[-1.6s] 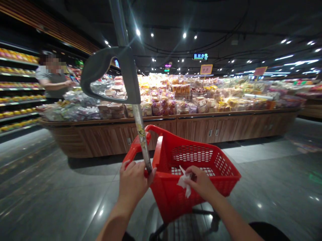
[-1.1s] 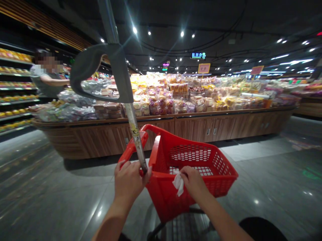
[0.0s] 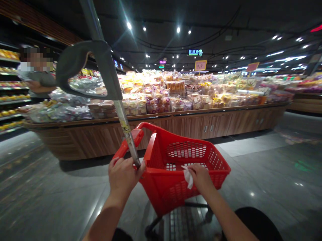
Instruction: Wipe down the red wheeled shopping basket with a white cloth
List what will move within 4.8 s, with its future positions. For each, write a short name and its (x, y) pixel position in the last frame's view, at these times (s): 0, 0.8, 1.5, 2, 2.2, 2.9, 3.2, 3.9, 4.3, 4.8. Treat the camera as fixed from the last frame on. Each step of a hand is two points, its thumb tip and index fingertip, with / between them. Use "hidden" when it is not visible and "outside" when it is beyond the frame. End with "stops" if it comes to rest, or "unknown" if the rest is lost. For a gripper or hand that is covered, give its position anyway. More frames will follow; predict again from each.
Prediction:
red wheeled shopping basket: (176, 169) (174, 167) (173, 165) (176, 164) (176, 163) (169, 160) (166, 160) stops
white cloth: (188, 176) (180, 175) (200, 177) (204, 177) (196, 177) (201, 188) (188, 188) (196, 188) (201, 179) (199, 182)
left hand: (144, 162)/(136, 168) (137, 161)/(134, 164) (138, 155)/(131, 159) (149, 163)/(142, 154) (179, 167)/(178, 160) (175, 163)/(172, 167) (176, 165)/(172, 171) (173, 166)/(167, 172) stops
right hand: (189, 170)/(185, 170) (185, 171)/(178, 168) (204, 171)/(198, 169) (208, 172)/(202, 171) (198, 172)/(193, 171) (204, 183)/(199, 182) (195, 197)/(188, 198) (202, 191)/(196, 189) (201, 185)/(196, 183) (198, 188)/(193, 185)

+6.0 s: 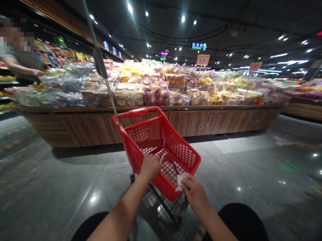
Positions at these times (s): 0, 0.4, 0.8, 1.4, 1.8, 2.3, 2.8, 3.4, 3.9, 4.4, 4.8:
red wheeled shopping basket: (157, 153) (157, 152) (157, 152) (155, 153) (154, 153) (152, 155) (151, 154) (148, 157) (149, 158) (151, 156) (152, 155)
white cloth: (182, 181) (174, 186) (178, 183) (185, 173) (186, 167) (175, 176) (174, 181) (174, 178) (172, 184) (176, 156) (168, 174)
left hand: (164, 157)/(159, 163) (163, 158)/(158, 163) (163, 159)/(158, 163) (161, 160)/(155, 166) (154, 159)/(149, 166) (176, 176)/(169, 181) (168, 187)/(163, 193) (157, 197)/(151, 202) (148, 197)/(143, 202) (146, 190)/(139, 196) (167, 179)/(165, 185)
right hand: (185, 183)/(181, 183) (178, 191)/(173, 193) (182, 183)/(179, 184) (188, 173)/(184, 175) (189, 169)/(186, 169) (180, 181)/(174, 176) (179, 184)/(175, 185) (179, 179)/(177, 181) (176, 183)/(175, 186) (182, 157)/(179, 156) (170, 179)/(169, 179)

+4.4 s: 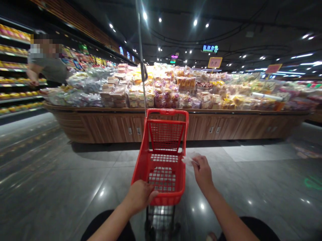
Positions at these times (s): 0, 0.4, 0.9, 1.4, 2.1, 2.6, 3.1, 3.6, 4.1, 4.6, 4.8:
red wheeled shopping basket: (162, 158) (163, 157) (164, 157) (164, 157) (162, 161) (161, 162) (159, 161) (160, 162) (159, 163) (157, 164) (156, 164)
white cloth: (188, 161) (179, 179) (175, 181) (172, 182) (178, 164) (180, 159) (163, 171) (168, 168) (176, 161) (174, 162) (193, 152)
left hand: (158, 192)/(150, 197) (178, 183)/(175, 190) (177, 193)/(172, 194) (171, 196)/(167, 197) (156, 208)/(151, 208) (152, 206)/(143, 208) (159, 183)/(156, 185) (154, 181)/(149, 185) (147, 180)/(143, 184) (142, 180)/(137, 186) (137, 179)/(132, 186)
right hand: (194, 162)/(191, 161) (181, 184)/(180, 183) (178, 181)/(175, 183) (173, 184)/(169, 186) (178, 166)/(174, 166) (181, 161)/(177, 159) (166, 175)/(161, 172) (170, 172)/(164, 167) (179, 165)/(174, 159) (177, 166)/(172, 159) (198, 153)/(194, 148)

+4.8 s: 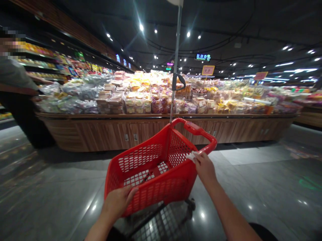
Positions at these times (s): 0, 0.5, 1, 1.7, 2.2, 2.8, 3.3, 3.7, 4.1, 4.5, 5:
red wheeled shopping basket: (154, 171) (155, 170) (152, 171) (150, 169) stops
white cloth: (192, 157) (180, 162) (195, 157) (213, 153) (195, 169) (211, 163) (207, 159) (199, 153) (196, 156) (198, 154) (178, 167)
left hand: (136, 188)/(131, 196) (169, 168)/(163, 172) (164, 172)/(158, 178) (154, 173)/(148, 180) (152, 174)/(147, 181) (150, 176)/(145, 183) (163, 174)/(161, 169) (187, 177)/(175, 173) stops
right hand: (196, 158)/(193, 153) (183, 167)/(178, 161) (200, 161)/(193, 154) (214, 158)/(210, 152) (202, 174)/(198, 171) (217, 168)/(214, 165) (213, 160)/(203, 159) (202, 153)/(198, 156) (196, 160)/(198, 158) (199, 157)/(201, 159) (183, 167)/(179, 170)

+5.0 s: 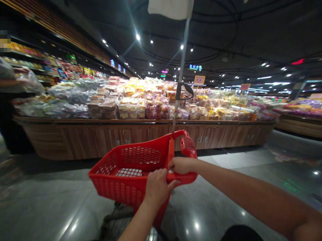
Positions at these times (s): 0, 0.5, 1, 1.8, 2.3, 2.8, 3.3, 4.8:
red wheeled shopping basket: (142, 173) (143, 173) (144, 172) (144, 173) (147, 172) (149, 170) (149, 170) (150, 165)
white cloth: (171, 171) (173, 170) (194, 174) (192, 154) (188, 154) (180, 162) (174, 165) (172, 153)
left hand: (178, 179)/(168, 176) (179, 179)/(168, 176) (171, 172)/(168, 178) (166, 175)/(164, 181) (154, 177)/(154, 181) (182, 187)/(174, 189) (178, 183)/(170, 188) (170, 181)/(162, 188)
right hand: (175, 171)/(172, 174) (176, 168)/(173, 172) (199, 181)/(192, 179) (196, 155)/(192, 151) (193, 155)/(187, 152) (187, 167)/(182, 168) (176, 164)/(176, 170) (178, 151)/(175, 153)

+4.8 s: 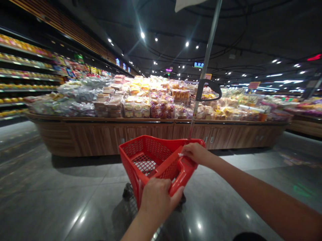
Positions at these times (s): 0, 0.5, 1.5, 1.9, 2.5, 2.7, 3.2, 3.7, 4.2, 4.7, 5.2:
red wheeled shopping basket: (157, 167) (160, 168) (164, 167) (165, 166) (165, 168) (165, 169) (165, 170) (165, 172) (162, 169) stops
white cloth: (181, 155) (182, 163) (193, 173) (198, 167) (206, 153) (199, 154) (201, 151) (202, 154) (189, 156) (190, 160) (198, 163)
left hand: (180, 186)/(171, 193) (178, 186)/(169, 192) (176, 186)/(165, 191) (175, 188)/(164, 193) (168, 192)/(157, 196) (164, 193)/(153, 198) (153, 196)/(147, 196) (167, 184)/(156, 176) (169, 177)/(152, 180) (165, 175)/(149, 177) (163, 177)/(148, 176)
right hand: (186, 152)/(183, 155) (189, 167)/(184, 169) (194, 175)/(193, 174) (199, 167)/(197, 165) (206, 156)/(204, 154) (204, 158)/(198, 154) (204, 154)/(199, 153) (207, 156)/(202, 154) (190, 154)/(188, 157) (194, 158)/(189, 160) (204, 170)/(197, 168)

